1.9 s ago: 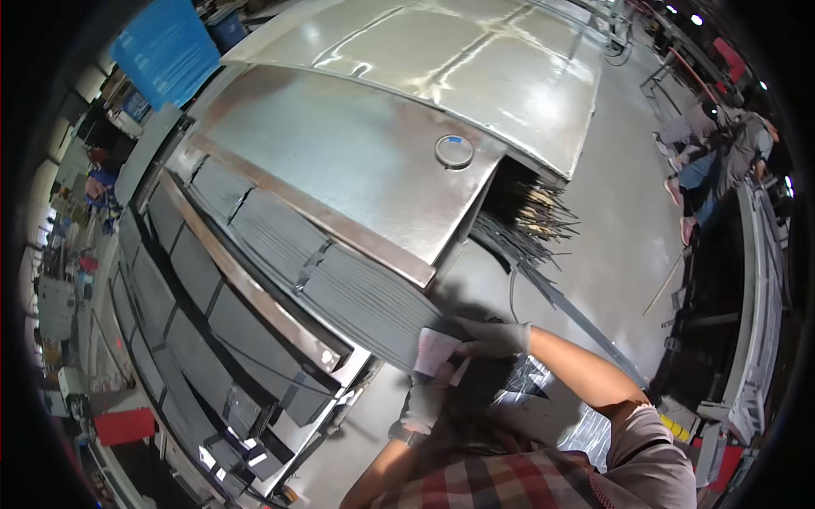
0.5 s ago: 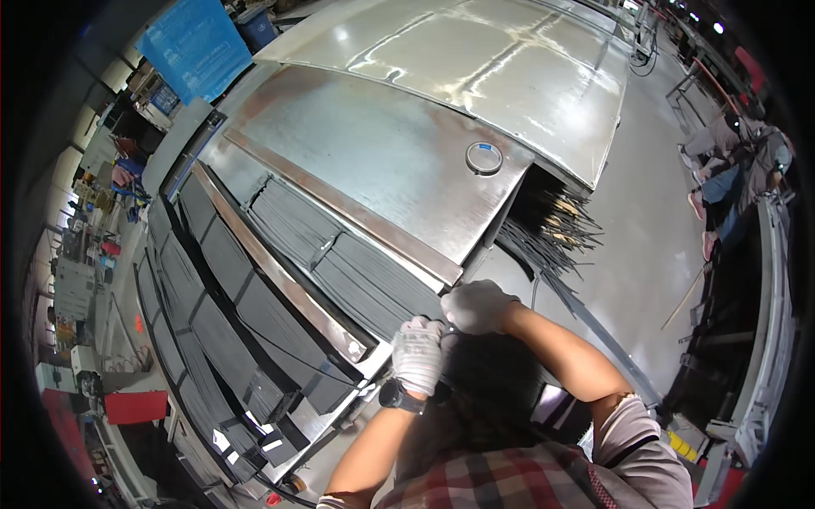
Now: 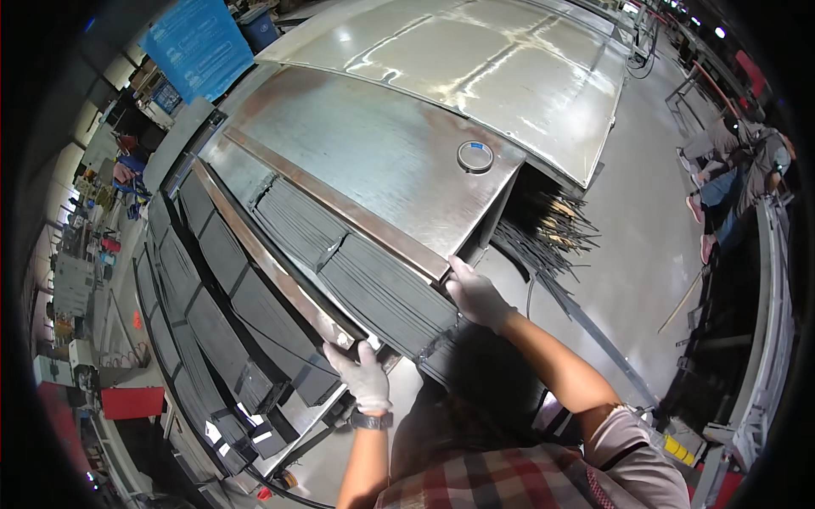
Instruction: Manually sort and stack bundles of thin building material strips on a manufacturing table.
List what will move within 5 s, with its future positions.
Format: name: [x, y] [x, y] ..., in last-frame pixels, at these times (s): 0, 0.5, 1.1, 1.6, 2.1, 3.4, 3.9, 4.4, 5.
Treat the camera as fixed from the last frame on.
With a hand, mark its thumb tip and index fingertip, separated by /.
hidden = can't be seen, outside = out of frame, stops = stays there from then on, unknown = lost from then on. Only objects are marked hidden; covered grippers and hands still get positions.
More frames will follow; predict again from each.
bundle of long gray strips: [388, 305] [388, 295] [392, 294] [386, 295] [381, 298] [395, 322] [395, 330] [398, 319] [400, 306]
crinkled black binding tape: [439, 341] [453, 331] [451, 321] [438, 322] [440, 345] hidden hidden hidden [476, 297]
left hand: [363, 345]/[324, 342] [461, 338]/[447, 327] [450, 328]/[442, 322] [444, 322]/[431, 323] [449, 362]/[437, 360] [406, 373]/[399, 375] [397, 365]/[389, 366] [467, 403]/[465, 383] [541, 346]/[526, 349]
right hand: [455, 283]/[451, 260] [464, 326]/[455, 313] [458, 318]/[450, 314] [445, 319]/[445, 317] [451, 349]/[463, 344] [482, 350]/[478, 324] [465, 315]/[452, 308] [462, 314]/[463, 312] [479, 282]/[477, 278]

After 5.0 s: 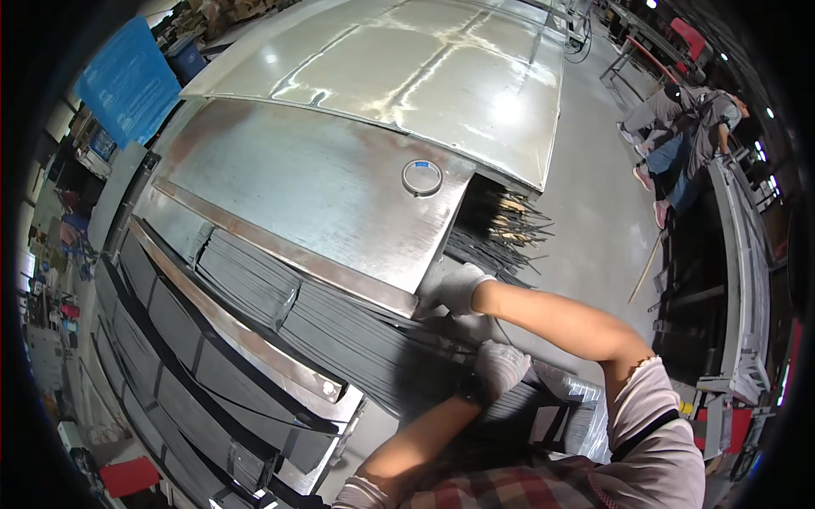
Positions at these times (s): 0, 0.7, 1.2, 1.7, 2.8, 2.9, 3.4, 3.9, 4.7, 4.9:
bundle of long gray strips: [369, 350] [372, 350] [371, 347] [369, 341] [347, 334] [344, 329] [338, 335] stops
crinkled black binding tape: [446, 324] [382, 204] [381, 242] [408, 214] stops
left hand: [523, 361]/[508, 366] [465, 453]/[463, 447] [445, 414]/[423, 400] [431, 400]/[416, 390] [446, 398]/[413, 395] [412, 405]/[412, 370] [411, 416]/[400, 393] [389, 403]/[397, 375] [431, 384]/[399, 375] [427, 389]/[401, 376]
right hand: [447, 310]/[443, 306] [346, 190]/[351, 142] [385, 195]/[362, 152] [459, 337]/[444, 337] [461, 344]/[443, 328] [466, 363]/[446, 348] [450, 358]/[428, 351] [454, 371]/[438, 347] [441, 389]/[430, 350] [446, 395]/[440, 354]

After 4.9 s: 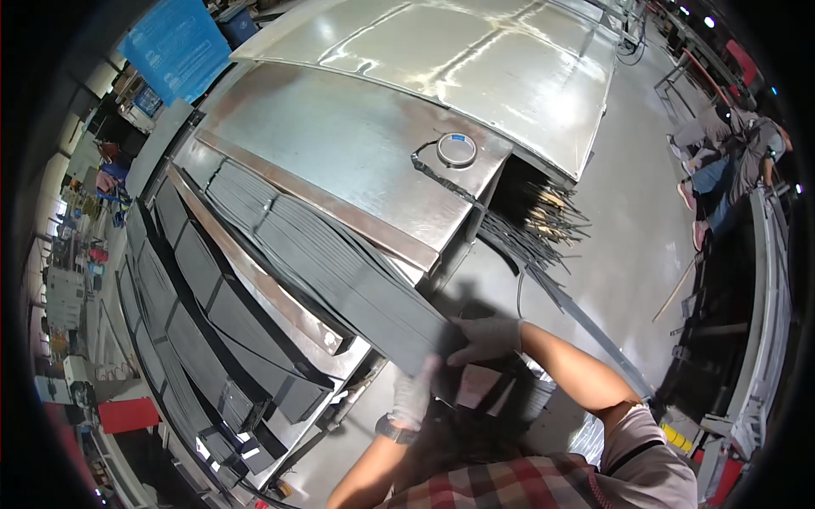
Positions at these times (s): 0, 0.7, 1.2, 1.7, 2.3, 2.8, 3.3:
bundle of long gray strips: [354, 286] [357, 289] [363, 295] [362, 289] [375, 287] [372, 289] [367, 293]
left hand: [432, 358]/[410, 342] [414, 338]/[391, 325] [428, 347]/[410, 331] [419, 340]/[395, 327] [449, 364]/[415, 344] [470, 395]/[434, 381] [420, 340]/[402, 321]
right hand: [450, 369]/[454, 328] [429, 318]/[430, 305] [444, 359]/[439, 309] [426, 345]/[433, 298] [443, 357]/[452, 300] [479, 343]/[471, 321] [436, 353]/[436, 300]

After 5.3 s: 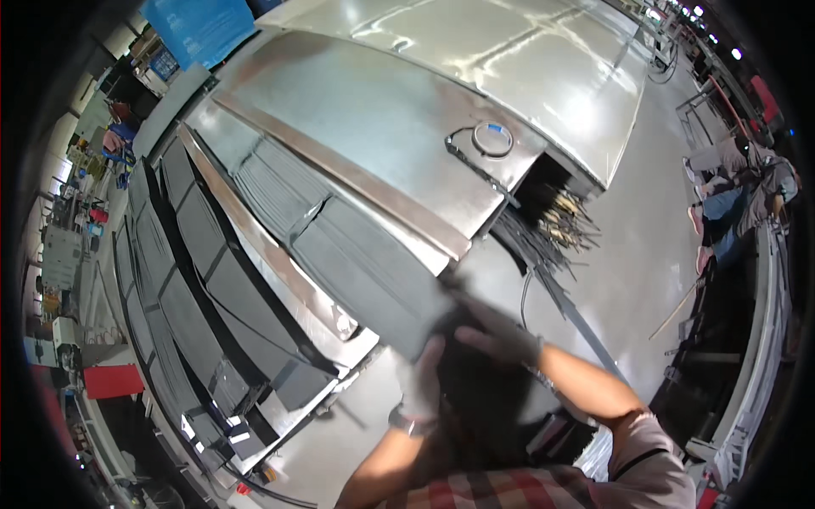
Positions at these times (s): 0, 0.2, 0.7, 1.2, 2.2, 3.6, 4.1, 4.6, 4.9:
bundle of long gray strips: [382, 290] [386, 279] [386, 290] [396, 297] [394, 297] [385, 298] [391, 287] [396, 291] [451, 335]
tape roll with blue label: [493, 139] [493, 139] [493, 139] [493, 139] [467, 395] hidden [512, 269] [436, 183] [436, 183]
curled black binding tape: [309, 219] [309, 219] [309, 219] [309, 219] [309, 219] [309, 219] [309, 219] [309, 219] [371, 260]
left hand: [436, 339]/[418, 318] [436, 329]/[406, 314] [433, 332]/[386, 314] [437, 341]/[389, 319] [459, 436]/[450, 433] [428, 399]/[426, 377] [453, 351]/[433, 329] [456, 359]/[431, 346] [487, 400]/[465, 376]
right hand: [453, 330]/[453, 290] [452, 336]/[458, 288] [439, 329]/[439, 278] [449, 336]/[448, 289] [486, 435]/[475, 418] [430, 389]/[424, 359] [494, 283]/[495, 284] [492, 325]/[497, 304] [505, 360]/[505, 331]

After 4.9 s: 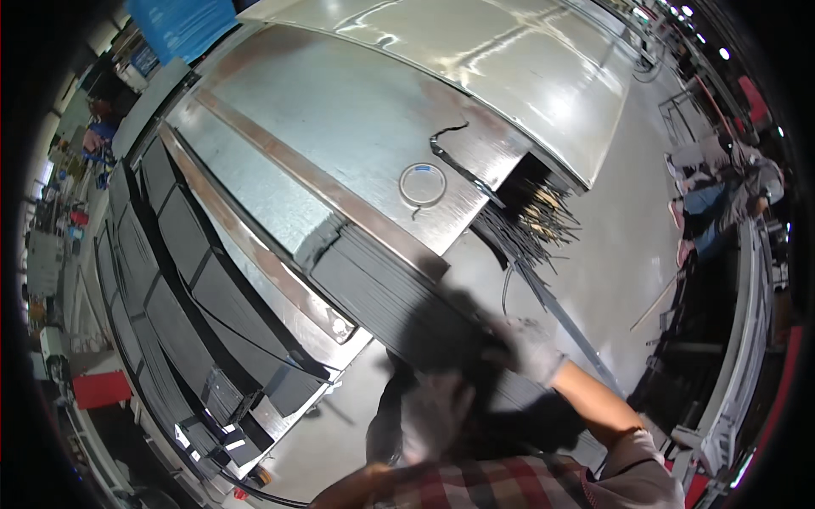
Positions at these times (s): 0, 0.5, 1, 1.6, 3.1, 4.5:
bundle of long gray strips: [439, 337] [448, 352] [436, 330] [415, 349] [433, 346] [408, 326]
curled black binding tape: [366, 280] [476, 351] hidden hidden [477, 300] [460, 133]
left hand: [476, 398]/[453, 375] [483, 374]/[465, 358] [423, 391]/[414, 400] [391, 373]/[389, 373] [529, 375]/[523, 369] [447, 391]/[421, 379]
right hand: [492, 359]/[491, 330] [481, 364]/[477, 361] [502, 330]/[503, 336] [477, 380]/[482, 337] [471, 290]/[468, 283] [470, 338]/[465, 317]

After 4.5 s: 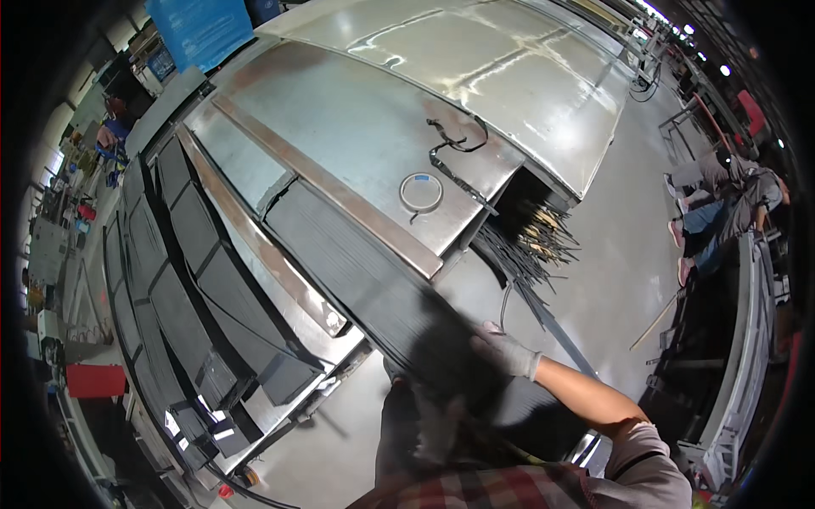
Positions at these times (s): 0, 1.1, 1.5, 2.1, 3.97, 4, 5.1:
bundle of long gray strips: [407, 324] [400, 303] [403, 320] [405, 319] stops
left hand: [443, 391]/[418, 380] [401, 316]/[381, 314] [422, 358]/[393, 341] [388, 331]/[390, 323] [431, 362]/[409, 341] [432, 367]/[413, 347] [420, 343]/[400, 326]
right hand: [468, 342]/[464, 322] [443, 317]/[439, 310] [445, 362]/[444, 313] [421, 328]/[427, 301] [441, 359]/[439, 311] [442, 363]/[441, 315] [425, 327]/[426, 307]

